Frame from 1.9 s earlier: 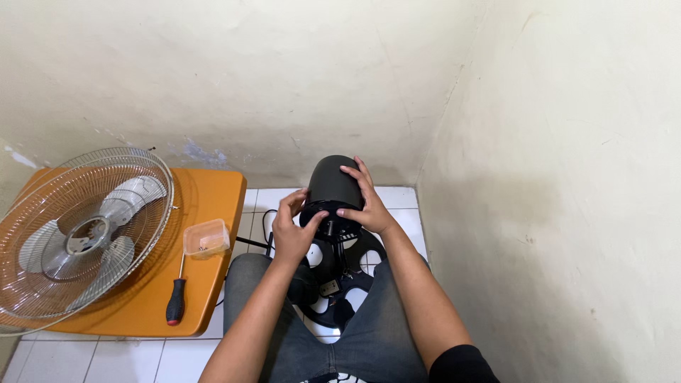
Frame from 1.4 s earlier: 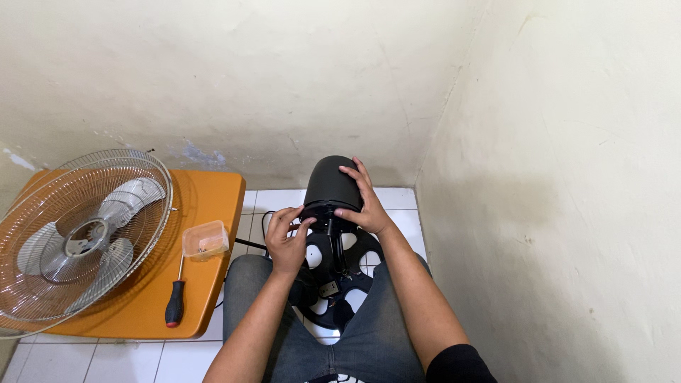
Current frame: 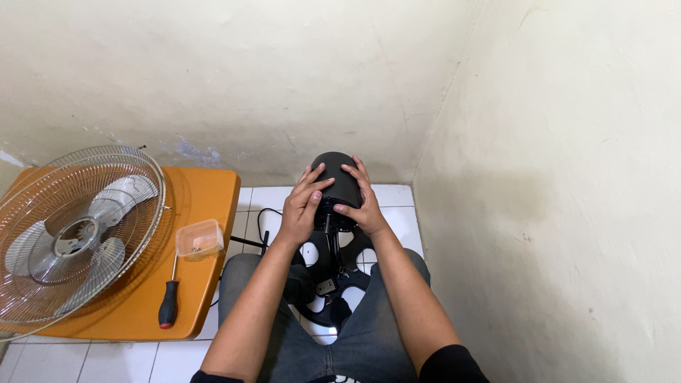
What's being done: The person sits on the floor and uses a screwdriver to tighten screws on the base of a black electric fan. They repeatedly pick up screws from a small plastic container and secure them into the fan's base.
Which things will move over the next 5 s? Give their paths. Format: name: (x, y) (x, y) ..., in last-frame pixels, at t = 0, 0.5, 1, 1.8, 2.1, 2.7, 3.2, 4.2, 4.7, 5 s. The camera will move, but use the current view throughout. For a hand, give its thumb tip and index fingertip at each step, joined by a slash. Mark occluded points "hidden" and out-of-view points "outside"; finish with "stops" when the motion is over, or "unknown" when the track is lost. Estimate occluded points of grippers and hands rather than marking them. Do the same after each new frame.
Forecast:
left hand: (320, 190)/(331, 180) (317, 191)/(331, 183) (325, 191)/(334, 186) (338, 187)/(330, 174) (329, 184)/(335, 173) (318, 185)/(332, 174) (325, 181)/(334, 171) (324, 224)/(326, 221) stops
right hand: (334, 209)/(342, 166) (346, 204)/(347, 169) (328, 167)/(343, 148) (334, 171)/(341, 150) (351, 166)/(348, 149) (356, 211)/(344, 191) (336, 216)/(337, 208) (342, 211)/(340, 210) (343, 211)/(343, 213) (344, 211)/(347, 214)

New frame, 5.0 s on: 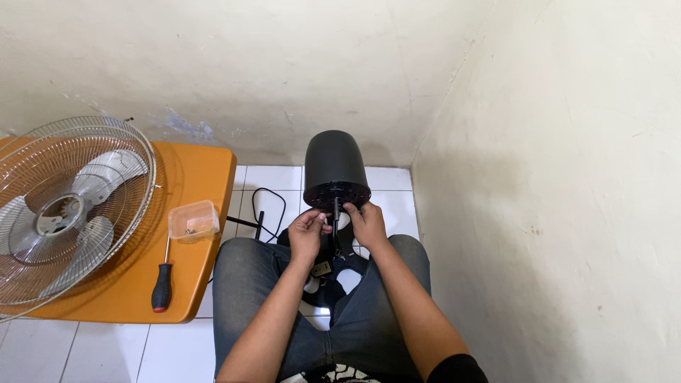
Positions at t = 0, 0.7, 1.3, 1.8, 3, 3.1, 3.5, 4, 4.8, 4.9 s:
small clear plastic container: (194, 220) (194, 220) (194, 220) (194, 220) (194, 220) (191, 224) (193, 232) stops
left hand: (323, 214)/(325, 212) (323, 216)/(322, 210) (321, 213)/(319, 207) (310, 215)/(309, 203) (191, 250)/(180, 229) (192, 248)/(183, 230) (200, 254)/(194, 243) (199, 259)/(187, 246) stops
right hand: (344, 202)/(347, 204) (341, 213)/(376, 170) (342, 208)/(349, 196) (343, 209)/(354, 191) (219, 241)/(216, 213) (211, 244)/(207, 215) (209, 242)/(210, 229) (217, 242)/(213, 237) (204, 246)/(194, 238) (203, 247)/(198, 240)

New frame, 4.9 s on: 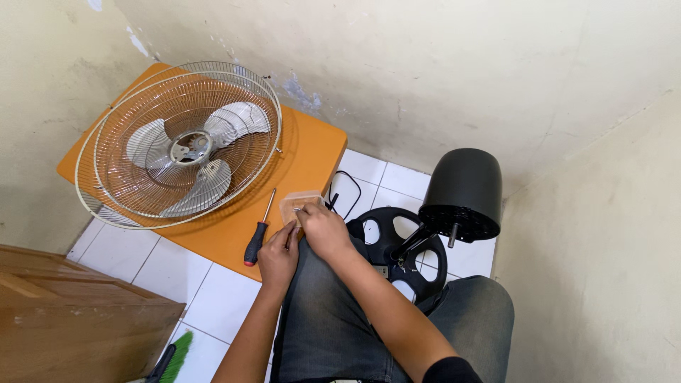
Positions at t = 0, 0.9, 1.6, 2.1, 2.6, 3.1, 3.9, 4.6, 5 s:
small clear plastic container: (301, 209) (301, 207) (300, 207) (299, 206) (293, 203) (288, 193) stops
screwdriver with black and red handle: (257, 234) (257, 234) (257, 234) (257, 234) (257, 234) (257, 234) (299, 257) (386, 285) (379, 285)
small metal screw: hidden hidden hidden hidden hidden hidden (374, 199) (441, 233) (436, 234)
left hand: (297, 229)/(293, 222) (296, 234)/(293, 227) (295, 234)/(293, 227) (293, 233)/(291, 226) (290, 229)/(286, 222) (280, 217)/(268, 205) (299, 263)/(300, 242) (388, 297)/(396, 274) (381, 295)/(388, 273)
right hand: (305, 223)/(302, 215) (298, 214)/(299, 213) (293, 214)/(294, 206) (295, 220)/(293, 206) (291, 222)/(284, 212) (310, 200)/(303, 192) (382, 207)/(374, 201) (446, 233)/(438, 235) (441, 236)/(432, 238)

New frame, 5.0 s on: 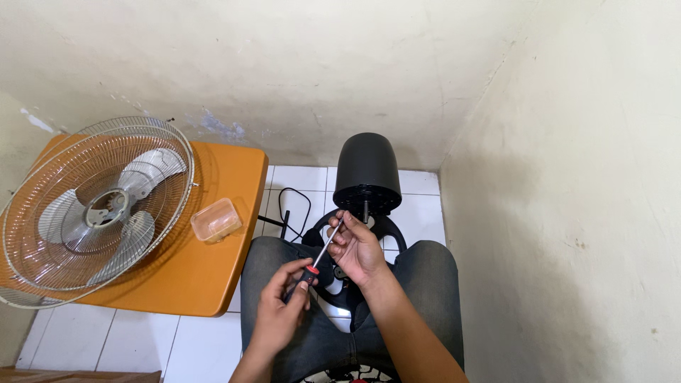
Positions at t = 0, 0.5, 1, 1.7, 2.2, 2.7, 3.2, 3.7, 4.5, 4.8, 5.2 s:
screwdriver with black and red handle: (308, 276) (307, 272) (307, 277) (320, 274) (323, 269) (330, 261) (332, 258) stops
left hand: (306, 283)/(310, 261) (308, 280)/(312, 260) (305, 284)/(309, 265) (315, 280)/(320, 264) (324, 276)/(327, 262) (331, 268)/(331, 253) (333, 265)/(334, 250) (334, 263)/(335, 249) (332, 260)/(330, 254) stops
right hand: (348, 214)/(341, 218) (344, 214)/(331, 213) (355, 243)/(349, 240) (361, 211)/(405, 165) (363, 209)/(396, 167) (362, 208)/(395, 172) stops

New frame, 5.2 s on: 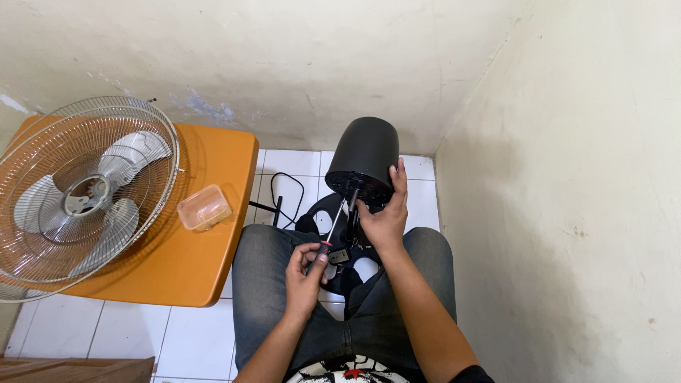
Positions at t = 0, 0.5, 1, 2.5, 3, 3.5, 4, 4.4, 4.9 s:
left hand: (322, 256)/(321, 247) (319, 257)/(320, 250) (317, 257)/(322, 250) (321, 259)/(327, 260) (319, 256)/(328, 258) (315, 258)/(321, 250) (316, 253)/(322, 248) (324, 256)/(322, 244) (323, 251)/(327, 240)

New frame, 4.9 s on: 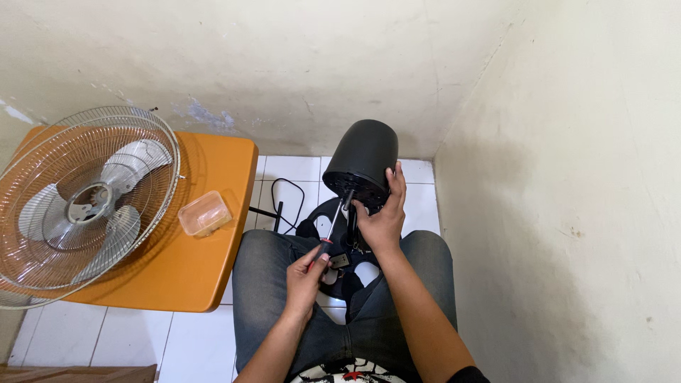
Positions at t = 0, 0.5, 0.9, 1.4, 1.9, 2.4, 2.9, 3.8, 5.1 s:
left hand: (325, 254)/(329, 244) (318, 257)/(329, 250) (319, 257)/(330, 250) (328, 258)/(326, 246) (323, 253)/(331, 246) (320, 253)/(336, 255) (315, 254)/(333, 251) (311, 251)/(328, 246) (322, 243)/(326, 232)
right hand: (354, 201)/(389, 169) (361, 200)/(390, 168) (339, 198)/(353, 145) (345, 190)/(344, 157) (345, 188)/(343, 160) (346, 189)/(343, 162) (348, 193)/(357, 151) (359, 206)/(358, 152) (357, 202)/(361, 152)

